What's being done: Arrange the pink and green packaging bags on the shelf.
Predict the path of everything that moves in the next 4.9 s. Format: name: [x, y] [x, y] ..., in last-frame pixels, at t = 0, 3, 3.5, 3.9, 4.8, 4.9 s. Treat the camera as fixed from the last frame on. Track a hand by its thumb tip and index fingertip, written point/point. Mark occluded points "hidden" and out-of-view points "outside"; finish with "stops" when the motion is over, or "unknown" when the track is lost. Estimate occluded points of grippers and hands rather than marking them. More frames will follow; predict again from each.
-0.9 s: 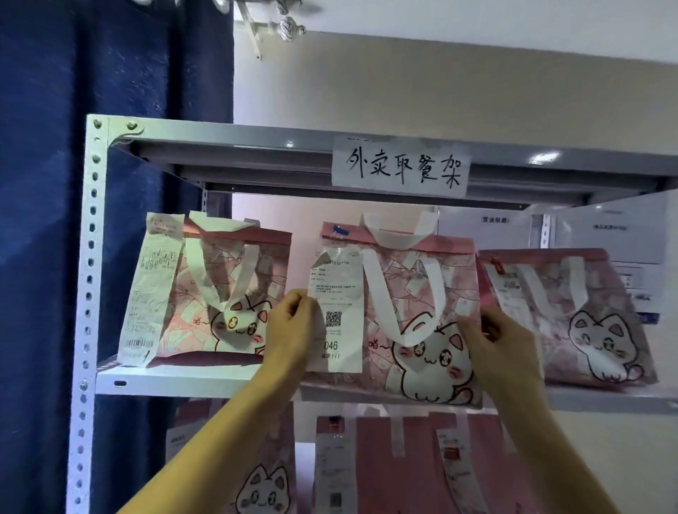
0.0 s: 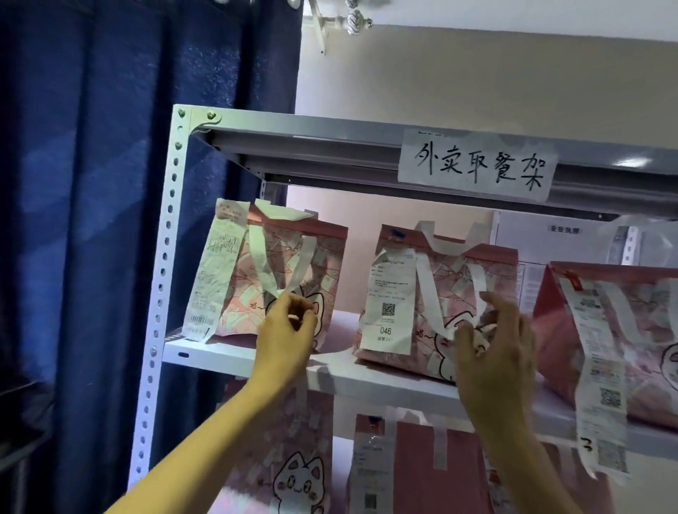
plain pink bag with receipt marked 2: [567, 479] [567, 479] [567, 479] [567, 479] outside outside
left hand: [305, 309]/[306, 306] [270, 404]/[279, 382] [390, 497]/[404, 487] outside outside outside
right hand: [458, 325]/[474, 298] [355, 421]/[355, 395] outside/[476, 502] outside outside outside

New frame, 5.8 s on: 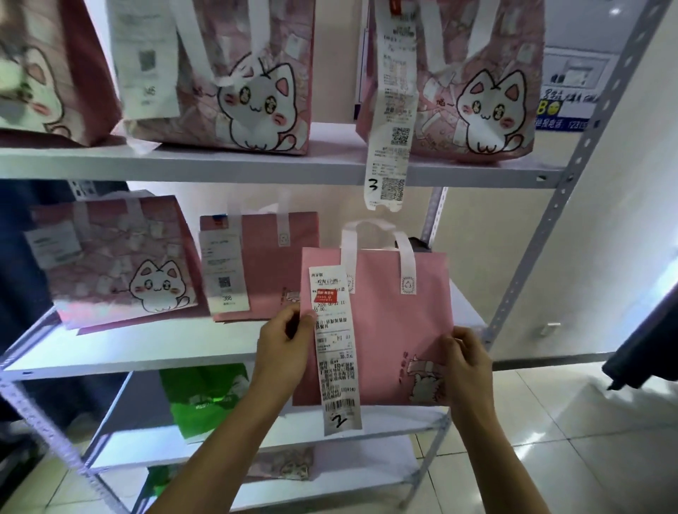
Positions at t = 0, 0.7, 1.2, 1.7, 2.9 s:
pink cat-pattern bag with receipt 046: [217, 69] [217, 69] [223, 49] [193, 21] [403, 339]
plain pink bag with receipt marked 2: [374, 326] [236, 339] [210, 335] [187, 356] [219, 388]
left hand: [306, 311]/[319, 309] [117, 322]/[129, 323] [82, 326]/[93, 322] [58, 349]/[81, 353] [119, 375]/[135, 380]
right hand: [447, 339]/[436, 338] [324, 218]/[319, 215] [300, 76]/[314, 80] [306, 72]/[301, 74] [490, 370]/[485, 361]

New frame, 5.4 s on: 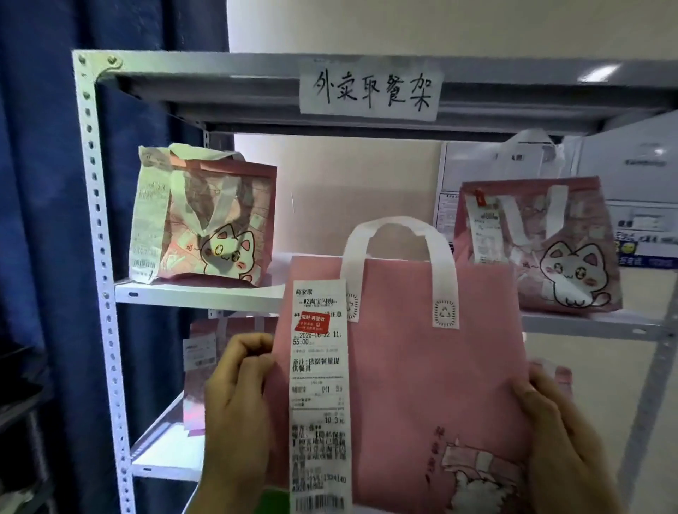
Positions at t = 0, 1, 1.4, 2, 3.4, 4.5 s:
plain pink bag with receipt marked 2: [400, 387] [368, 225] [370, 229] [369, 230] [353, 268] [353, 268]
pink cat-pattern bag with label JB022: [207, 371] [207, 371] [207, 371] [207, 371] [207, 371] [200, 357]
left hand: [268, 343]/[285, 346] [287, 231]/[289, 218] [290, 258]/[292, 243] [280, 277]/[291, 250] [221, 428]/[239, 412] [184, 405]/[187, 388]
right hand: [515, 345]/[517, 330] [427, 221]/[423, 213] [423, 241]/[415, 243] [422, 258]/[406, 251] [307, 413]/[303, 400] [262, 391]/[276, 374]

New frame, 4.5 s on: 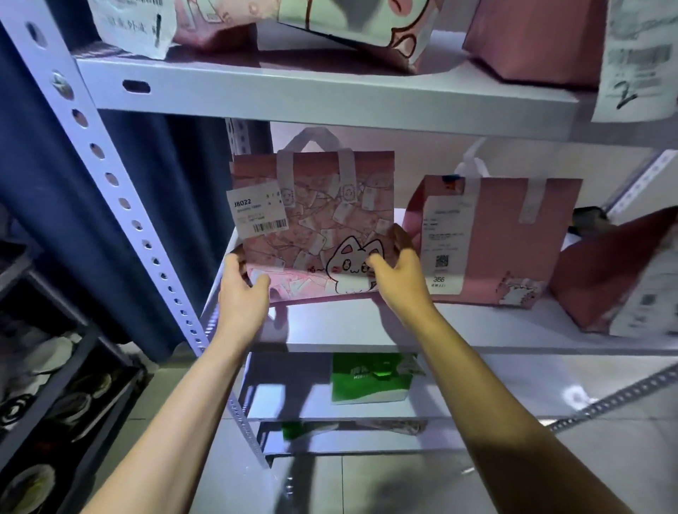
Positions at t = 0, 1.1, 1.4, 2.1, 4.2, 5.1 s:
pink cat-pattern bag with label JB022: [316, 226] [481, 446] [523, 510] [550, 453] [511, 376] [511, 376]
green pizza bag with barcode label: [373, 377] [373, 377] [373, 377] [373, 377] [373, 377] [387, 344]
left hand: [260, 278]/[253, 256] [355, 513]/[357, 488] outside [478, 486]/[475, 456] [424, 433]/[425, 410] [372, 386]/[379, 378]
right hand: [373, 258]/[382, 233] [508, 470]/[526, 406] outside/[553, 463] [571, 485]/[580, 452] [493, 432]/[505, 412] [429, 402]/[436, 377]

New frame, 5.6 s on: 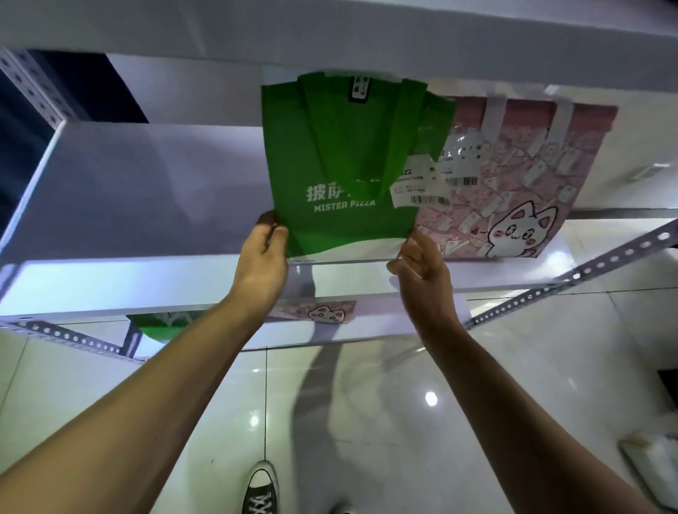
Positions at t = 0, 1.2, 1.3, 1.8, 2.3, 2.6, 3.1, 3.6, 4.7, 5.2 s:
green pizza bag with barcode label: [350, 172] [361, 202] stops
green pizza bag marked 14: [167, 324] [167, 324] [167, 324] [173, 304] [181, 335] [189, 387] outside hidden hidden hidden
left hand: [279, 227]/[291, 215] [171, 372]/[185, 370] [160, 376]/[172, 367] [138, 346]/[124, 330] [155, 362]/[158, 356] [155, 405]/[161, 403] outside unknown
right hand: [393, 267]/[400, 240] [247, 376]/[240, 355] [241, 371]/[235, 352] [215, 329]/[233, 298] [226, 347]/[228, 353] [243, 373]/[248, 391] [257, 466]/[244, 474] unknown

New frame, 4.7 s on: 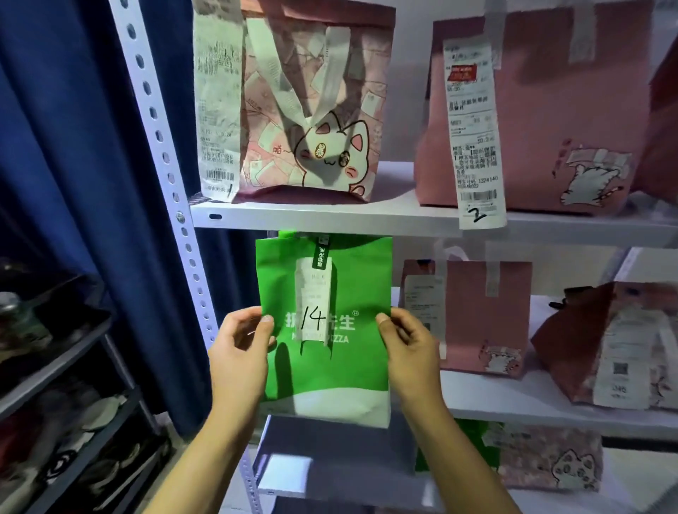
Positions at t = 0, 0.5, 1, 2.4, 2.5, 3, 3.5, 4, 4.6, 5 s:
green pizza bag marked 14: [324, 329] [315, 339] [315, 312] [312, 299] stops
plain pink bag with receipt 366: [468, 316] [468, 316] [468, 316] [468, 316] [468, 316] [465, 312] [480, 345] [452, 457] outside outside
left hand: [266, 321]/[267, 313] [264, 353]/[263, 349] [270, 342]/[272, 337] [390, 341]/[400, 334] [398, 332]/[405, 324] [420, 346]/[416, 328] [412, 387]/[413, 355] outside/[361, 486] outside outside
right hand: [377, 320]/[378, 310] [353, 371]/[353, 368] [349, 339]/[350, 352] [486, 354]/[495, 339] [496, 344]/[515, 330] [517, 342]/[527, 322] [540, 384]/[555, 356] outside/[536, 492] outside outside

